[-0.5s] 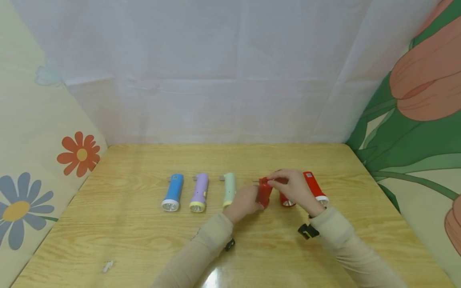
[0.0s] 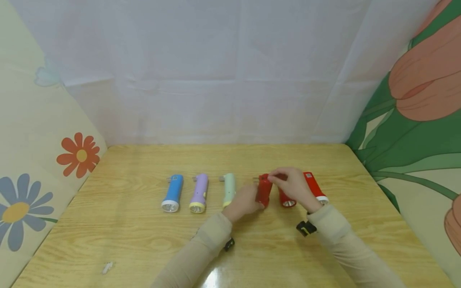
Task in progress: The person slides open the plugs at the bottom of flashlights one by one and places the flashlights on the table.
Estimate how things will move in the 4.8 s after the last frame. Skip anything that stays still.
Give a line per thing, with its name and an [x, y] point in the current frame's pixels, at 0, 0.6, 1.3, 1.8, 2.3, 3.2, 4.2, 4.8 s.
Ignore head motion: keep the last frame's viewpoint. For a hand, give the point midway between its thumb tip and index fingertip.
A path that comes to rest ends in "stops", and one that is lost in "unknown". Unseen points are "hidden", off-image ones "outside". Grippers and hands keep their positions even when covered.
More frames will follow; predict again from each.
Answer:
right hand: [271, 179] [271, 175] [271, 171] [268, 172] [268, 169] [267, 167] [262, 172] [260, 175]

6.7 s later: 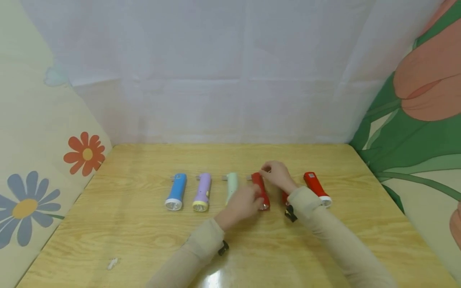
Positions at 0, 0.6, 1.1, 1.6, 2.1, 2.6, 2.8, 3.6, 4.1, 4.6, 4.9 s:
left hand: [263, 200] [261, 191] [266, 190] [275, 191] [281, 190] [285, 192] [289, 195] [293, 204] stops
right hand: [264, 172] [282, 178] [297, 182] [302, 177] [297, 172] [294, 170] [294, 170] [288, 172] stops

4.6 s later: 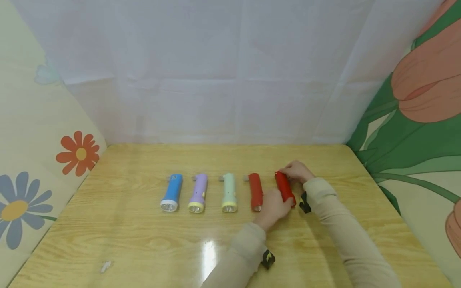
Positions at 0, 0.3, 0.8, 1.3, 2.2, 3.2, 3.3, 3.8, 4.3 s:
right hand: [284, 174] [284, 174] [286, 173] [287, 172] [290, 170] [293, 167] [293, 167] [296, 168] [299, 168]

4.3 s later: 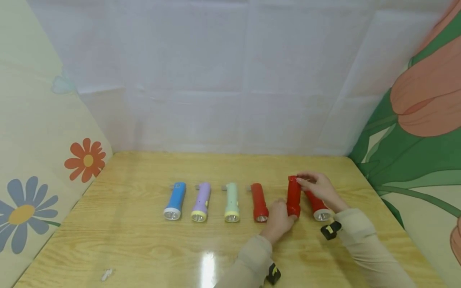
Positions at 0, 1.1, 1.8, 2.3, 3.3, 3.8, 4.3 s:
glossy red flashlight: [294, 196] [296, 199] [297, 202] stops
right hand: [301, 178] [304, 185] [307, 191] stops

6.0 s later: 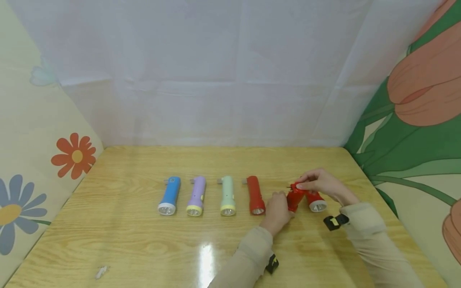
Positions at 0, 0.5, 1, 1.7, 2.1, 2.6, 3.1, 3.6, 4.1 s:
right hand: [300, 187] [299, 187] [302, 183] [304, 189] [303, 189] [302, 187] [300, 182] [299, 179] [297, 175]

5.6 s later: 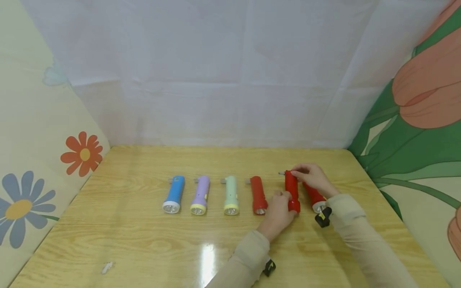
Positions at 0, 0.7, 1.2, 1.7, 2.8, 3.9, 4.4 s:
left hand: [298, 208] [299, 208] [297, 207] [296, 207] [294, 205] [318, 207] [324, 208]
right hand: [295, 173] [290, 177] [287, 179] [284, 179] [291, 175] [318, 173] [322, 172]

